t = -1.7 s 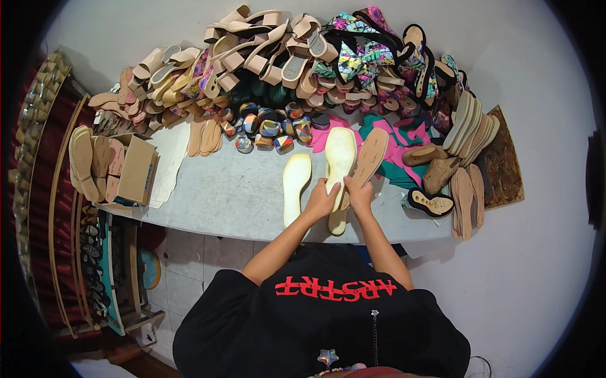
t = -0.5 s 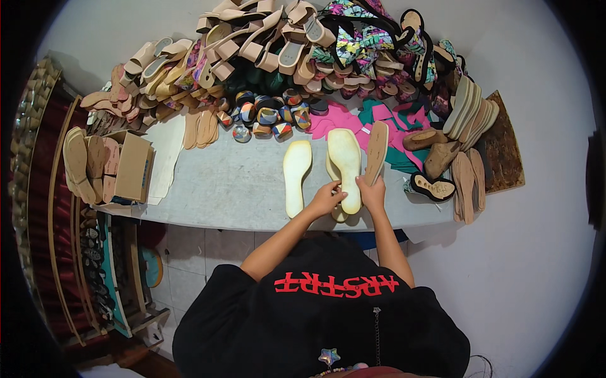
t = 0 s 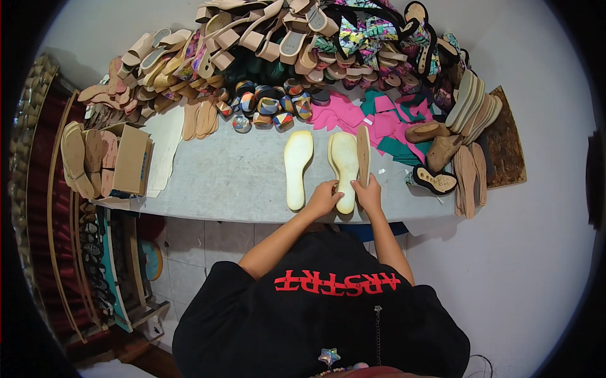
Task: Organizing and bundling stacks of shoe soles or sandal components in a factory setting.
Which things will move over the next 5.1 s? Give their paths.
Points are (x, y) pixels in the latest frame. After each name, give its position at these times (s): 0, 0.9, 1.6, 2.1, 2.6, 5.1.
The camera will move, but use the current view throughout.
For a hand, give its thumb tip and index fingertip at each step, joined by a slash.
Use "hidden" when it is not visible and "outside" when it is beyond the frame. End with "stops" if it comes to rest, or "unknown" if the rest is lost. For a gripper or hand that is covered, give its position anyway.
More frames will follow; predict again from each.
cream and tan shoe sole: (364, 161) (333, 160) (295, 168) (297, 159) (296, 166) (296, 166)
left hand: (343, 196)/(338, 185) (330, 170)/(330, 170) (291, 170)/(285, 159) (304, 169)/(289, 152) (387, 165)/(385, 146) (374, 165)/(367, 135)
right hand: (353, 183)/(361, 179) (334, 187)/(349, 164) (299, 200)/(304, 177) (312, 190)/(316, 170) (411, 157)/(416, 147) (372, 147)/(384, 134)

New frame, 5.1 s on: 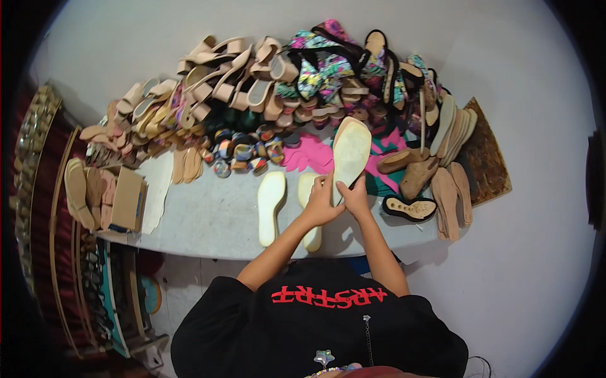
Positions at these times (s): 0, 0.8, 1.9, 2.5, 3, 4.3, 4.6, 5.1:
cream and tan shoe sole: (347, 163) (316, 189) hidden (314, 190) (277, 205) (269, 202) stops
cream and tan shoe sole: (335, 163) (286, 192) (279, 199) (265, 192) (245, 194) (314, 208) stops
left hand: (340, 200)/(330, 172) (288, 200)/(287, 195) (280, 207)/(279, 203) (262, 198)/(267, 197) (244, 199)/(248, 197) (297, 204)/(296, 199) (309, 214)/(310, 209) (315, 224)/(303, 198)
right hand: (336, 183)/(349, 169) (324, 192)/(320, 187) (292, 215)/(300, 197) (323, 200)/(322, 192) (282, 217)/(286, 207) (321, 213)/(328, 203) (322, 217)/(333, 203) (316, 209)/(329, 197)

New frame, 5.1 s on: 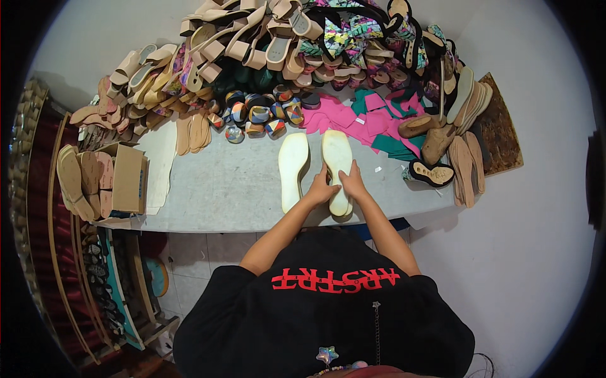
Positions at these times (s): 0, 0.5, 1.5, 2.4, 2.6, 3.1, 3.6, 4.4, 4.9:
cream and tan shoe sole: (339, 171) (338, 165) (339, 157) stops
cream and tan shoe sole: (462, 95) (462, 95) (465, 94) (472, 93) (476, 103) (443, 105) (334, 152) (281, 175) (279, 177)
cream and tan shoe sole: hidden hidden (470, 100) (457, 85) (462, 88) (416, 97) (277, 127) (242, 163) (251, 162)
cream and tan shoe sole: (442, 94) (442, 94) (444, 88) (452, 80) (454, 84) (399, 92) (250, 124) (223, 164) (234, 165)
left hand: (339, 188)/(324, 161) (345, 178)/(323, 154) (441, 112)/(428, 94) (452, 108)/(447, 98) (451, 108)/(448, 102) (400, 109)/(395, 102) (269, 132)/(275, 130) (240, 167)/(245, 164) (255, 170)/(249, 163)
right hand: (339, 172)/(351, 160) (344, 168)/(359, 155) (453, 125)/(462, 119) (447, 120)/(455, 114) (445, 120)/(457, 118) (405, 133)/(421, 120) (318, 168)/(338, 159) (282, 189)/(306, 179) (283, 190)/(307, 180)

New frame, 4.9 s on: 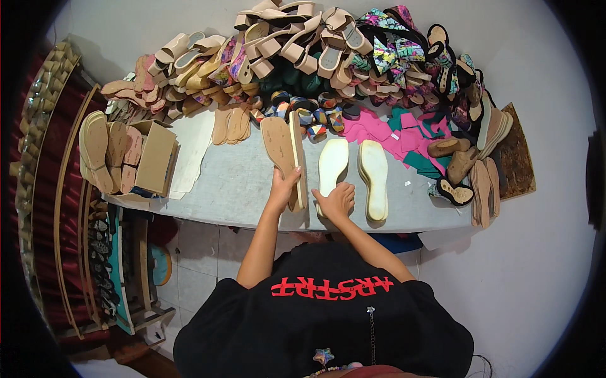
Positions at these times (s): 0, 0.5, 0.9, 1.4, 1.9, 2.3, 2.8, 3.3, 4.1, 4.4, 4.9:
cream and tan shoe sole: (330, 174) (352, 170) (352, 170) (352, 170) (352, 170) (352, 170) (352, 170) (352, 170) hidden hidden hidden
cream and tan shoe sole: (298, 159) (338, 154) (384, 174) (382, 179) (378, 177) (380, 178) (377, 176) (377, 176) hidden hidden hidden
cream and tan shoe sole: (282, 159) (321, 155) (332, 158) (353, 154) (331, 155) (354, 168) (379, 170) (345, 162) (332, 176) stops
left hand: (297, 168)/(290, 161) (335, 184)/(317, 159) (337, 171)/(334, 160) (343, 173)/(340, 155) (337, 169)/(335, 159) (359, 178)/(356, 172) (376, 179)/(372, 172) (341, 171)/(333, 159) (329, 180)/(318, 167) (367, 188)/(362, 181) (365, 189)/(371, 186)
right hand: (317, 193)/(341, 187) (336, 169)/(335, 167) (391, 179)/(394, 171) (389, 184)/(390, 176) (385, 181)/(387, 173) (381, 181)/(382, 174) (387, 181)/(381, 176) (375, 175)/(371, 172) (387, 181)/(392, 174) (399, 182)/(390, 179) (397, 191)/(380, 182)

